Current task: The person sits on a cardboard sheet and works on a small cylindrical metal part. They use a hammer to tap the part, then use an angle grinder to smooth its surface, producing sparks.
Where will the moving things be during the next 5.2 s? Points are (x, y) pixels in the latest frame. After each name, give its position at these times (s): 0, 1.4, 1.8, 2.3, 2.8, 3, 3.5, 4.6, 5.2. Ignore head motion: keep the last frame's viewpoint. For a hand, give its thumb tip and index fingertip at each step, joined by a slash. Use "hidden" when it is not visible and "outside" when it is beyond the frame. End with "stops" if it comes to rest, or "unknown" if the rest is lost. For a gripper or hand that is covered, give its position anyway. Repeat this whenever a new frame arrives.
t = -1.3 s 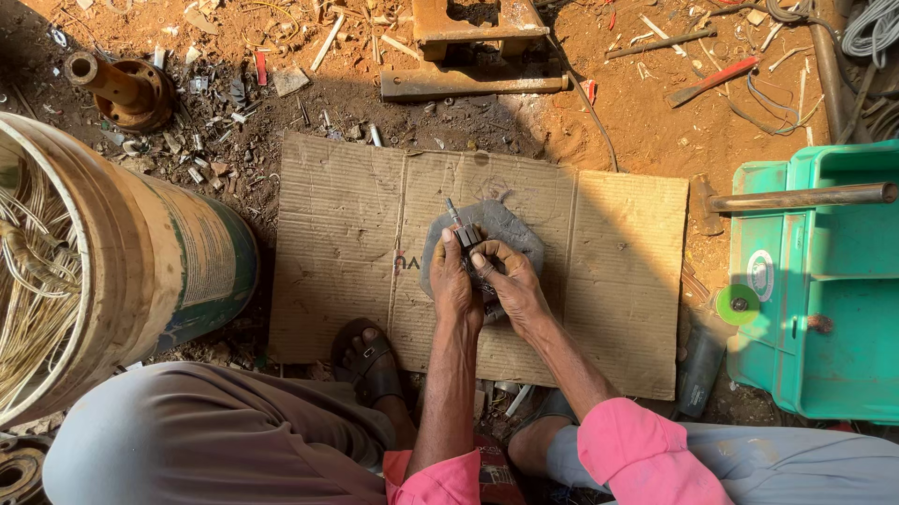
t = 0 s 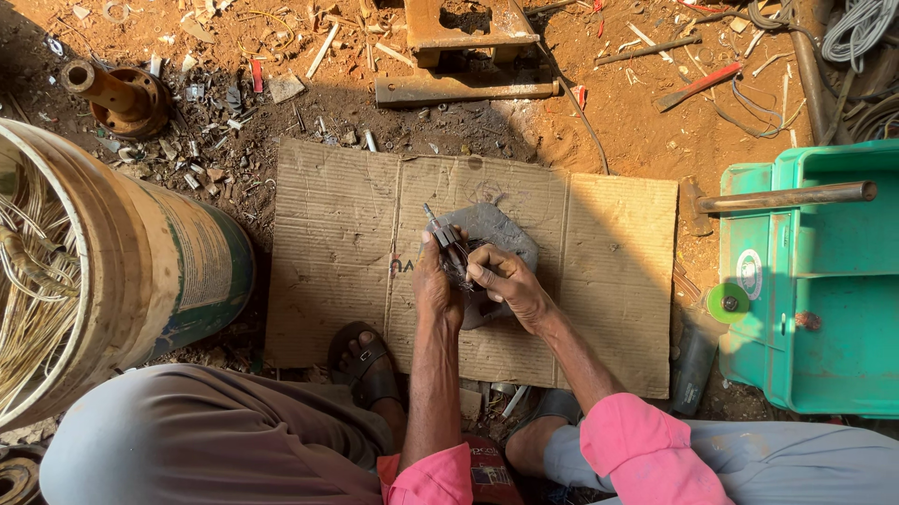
small metal motor armature with shaft: (448, 241) (477, 257) (467, 257) (440, 249) (439, 248) (449, 246) (459, 248) (447, 256) (435, 251)
left hand: (422, 233)/(453, 230) (476, 245)/(469, 237) (463, 244)/(468, 246) (418, 241)/(444, 241) (424, 241)/(431, 235) (444, 238)/(441, 225) (462, 243)/(438, 223) (465, 237)/(440, 241) (450, 231)/(422, 236)
right hand: (473, 266)/(474, 279) (508, 236)/(513, 241) (534, 228)/(538, 230) (534, 244)/(540, 244) (470, 287)/(475, 271) (474, 293)/(474, 264) (485, 277)/(490, 268) (474, 279)/(481, 277) (491, 303)/(489, 294)

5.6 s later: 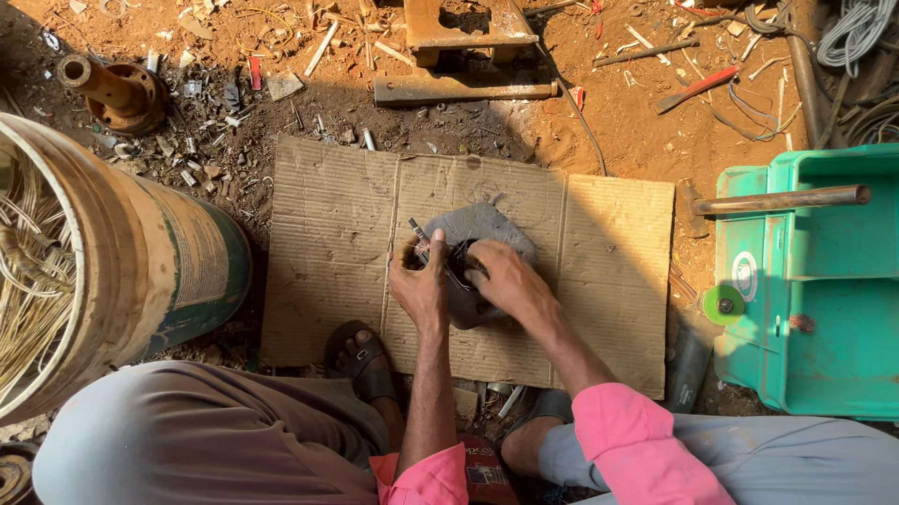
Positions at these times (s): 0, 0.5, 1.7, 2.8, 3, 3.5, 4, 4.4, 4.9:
small metal motor armature with shaft: (428, 251) (429, 254) (429, 251) (443, 249) (445, 253) (461, 245) (465, 247) (465, 257) (467, 262)
tangled bunch of thin copper wire: (462, 268) (461, 268) (471, 265) (765, 192) outside hidden hidden hidden hidden
left hand: (441, 234)/(425, 242) (443, 236)/(420, 242) (443, 237)/(432, 245) (460, 232)/(443, 235) (463, 239)/(442, 237) (482, 236)/(455, 222) (488, 245)/(461, 230) (487, 240)/(476, 249) (489, 248)/(471, 259)
right hand: (468, 275)/(469, 259) (483, 256)/(485, 238) (480, 286)/(475, 243) (769, 184)/(774, 153) outside (847, 200)/(860, 166) (496, 291)/(501, 242) (497, 283)/(508, 257) (502, 259)/(511, 248)

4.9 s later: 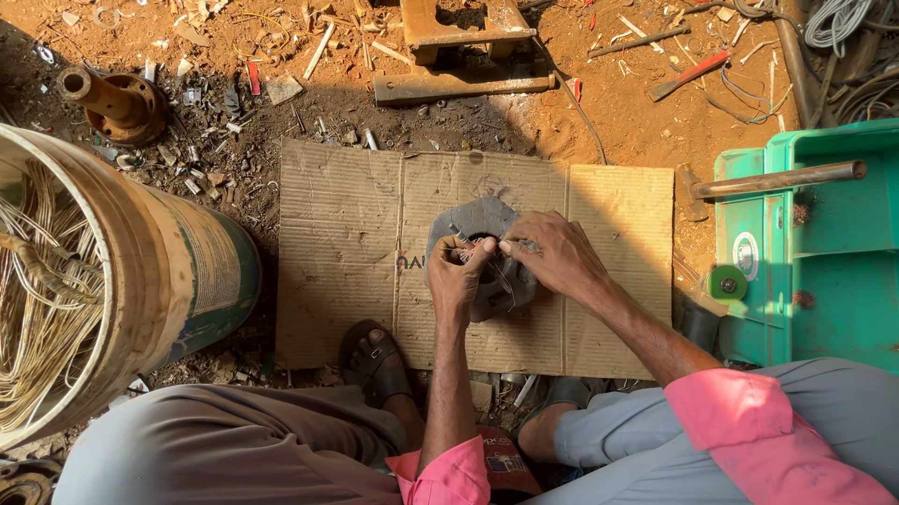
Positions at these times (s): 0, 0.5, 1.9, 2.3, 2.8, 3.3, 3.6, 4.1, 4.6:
small metal motor armature with shaft: (471, 255) (484, 256) (492, 257) (492, 260) (489, 259) (494, 264) (499, 258) stops
left hand: (491, 241)/(473, 253) (514, 257)/(491, 250) (521, 267)/(487, 239) (524, 268)/(492, 236) (515, 264)/(473, 227) (508, 264)/(480, 223) (530, 264)/(489, 227) (531, 263)/(496, 244) (521, 258)/(493, 246)
right hand: (505, 251)/(513, 240) (509, 241)/(512, 235) (513, 246)/(509, 237) (515, 257)/(517, 253) (511, 264)/(507, 250) (502, 271)/(510, 263) (519, 266)/(522, 263) (517, 242)/(524, 243) (512, 237)/(510, 249)

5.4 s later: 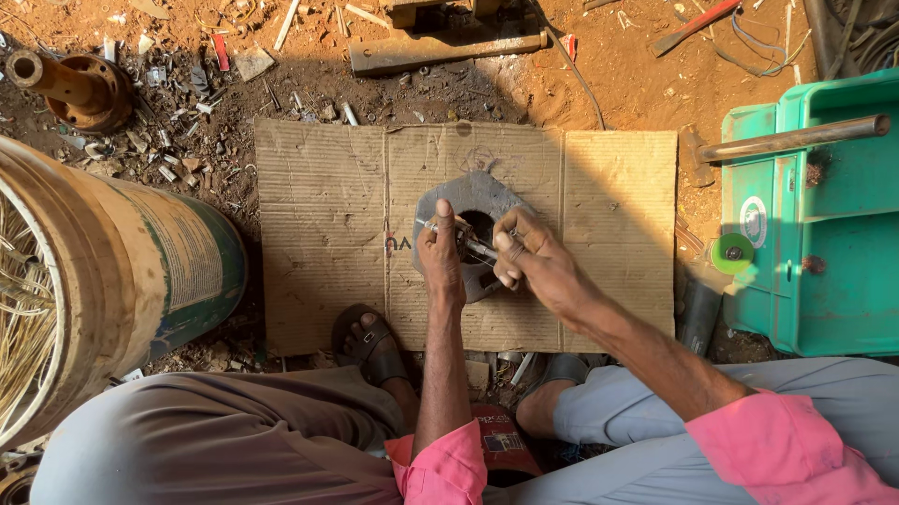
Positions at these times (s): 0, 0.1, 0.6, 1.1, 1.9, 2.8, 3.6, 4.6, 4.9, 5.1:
small metal motor armature with shaft: (455, 238) (456, 242) (427, 239) (455, 238) (465, 235) (464, 222) (472, 225) stops
left hand: (442, 208)/(453, 244) (449, 205)/(448, 249) (401, 199)/(428, 227) (433, 200)/(456, 226) (438, 202)/(467, 231) (449, 199)/(472, 211) (444, 199)/(485, 216) (450, 201)/(482, 218) (462, 199)/(483, 217) (462, 202)/(475, 219)
right hand: (496, 238)/(497, 248) (491, 254)/(492, 267) (485, 314)/(492, 324) (849, 92)/(849, 96) (883, 68)/outside (481, 230)/(488, 226) (489, 243)/(494, 237) (487, 241)/(498, 245) (491, 237)/(503, 247) (488, 234)/(495, 244)

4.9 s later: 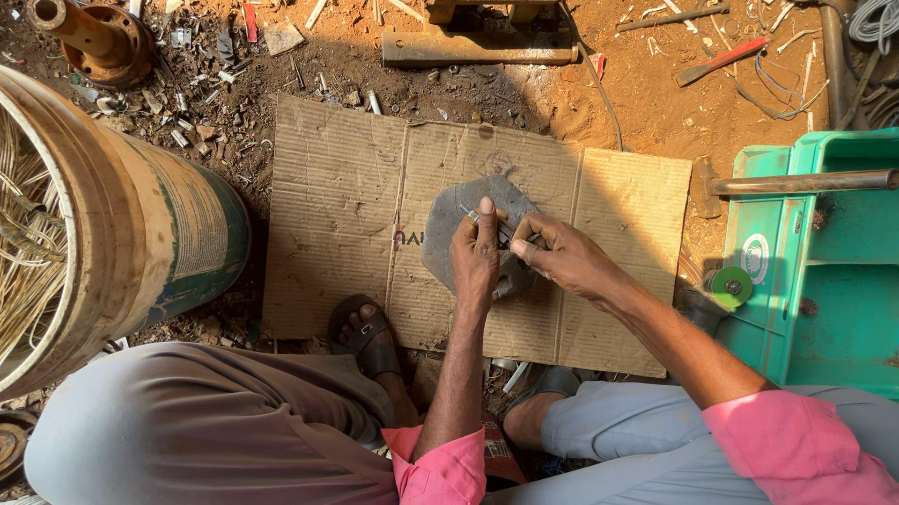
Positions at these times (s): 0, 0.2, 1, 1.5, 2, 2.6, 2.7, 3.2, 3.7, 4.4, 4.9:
small metal motor armature with shaft: (496, 231) (493, 236) (518, 248) (515, 248) (498, 250) (498, 237) (497, 234) (498, 239) (502, 238) (512, 241) (515, 244)
left hand: (487, 203)/(503, 223) (487, 206)/(495, 225) (558, 272)/(515, 246) (525, 243)/(504, 232) (520, 235)/(501, 230) (532, 233)/(494, 226) (534, 237)/(495, 226) (535, 244)/(500, 229) (544, 242)/(505, 221) (541, 244)/(517, 224) (546, 241)/(521, 226)
right hand: (513, 244)/(523, 256) (512, 241)/(516, 252) (546, 216)/(548, 220) (534, 220)/(528, 227) (509, 251)/(510, 257) outside outside outside (614, 263)/(599, 229) (533, 247)/(529, 230) (531, 250)/(535, 238)

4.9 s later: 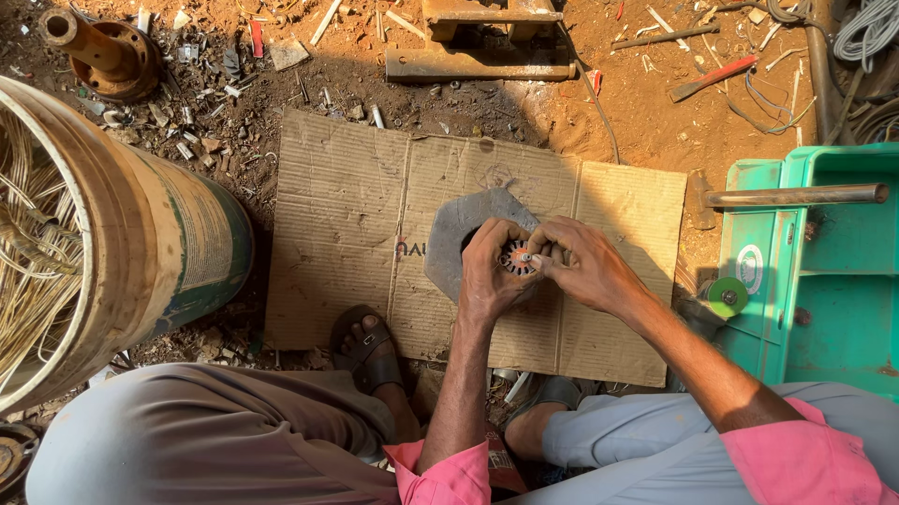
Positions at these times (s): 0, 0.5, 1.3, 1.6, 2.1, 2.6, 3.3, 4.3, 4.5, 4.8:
small metal motor armature with shaft: (518, 258) (519, 255) (498, 246) (489, 245) (495, 248) (493, 258) (500, 284) (529, 273) (524, 270) (502, 264)
left hand: (549, 256)/(524, 241) (551, 261)/(524, 239) (461, 235)/(504, 228) (434, 228)/(499, 228) (439, 226)/(505, 239) (450, 225)/(497, 253) (461, 253)/(540, 219) (534, 279)/(546, 272) (526, 260)/(539, 264) (502, 235)/(515, 244)
right hand: (534, 264)/(538, 252) (541, 263)/(548, 252) (544, 251)/(541, 247) (548, 242)/(548, 242) (554, 225)/(552, 227) (552, 223)/(554, 226) (583, 205)/(580, 208) (596, 208)/(597, 209) (581, 225)/(581, 225) (569, 273)/(573, 273)

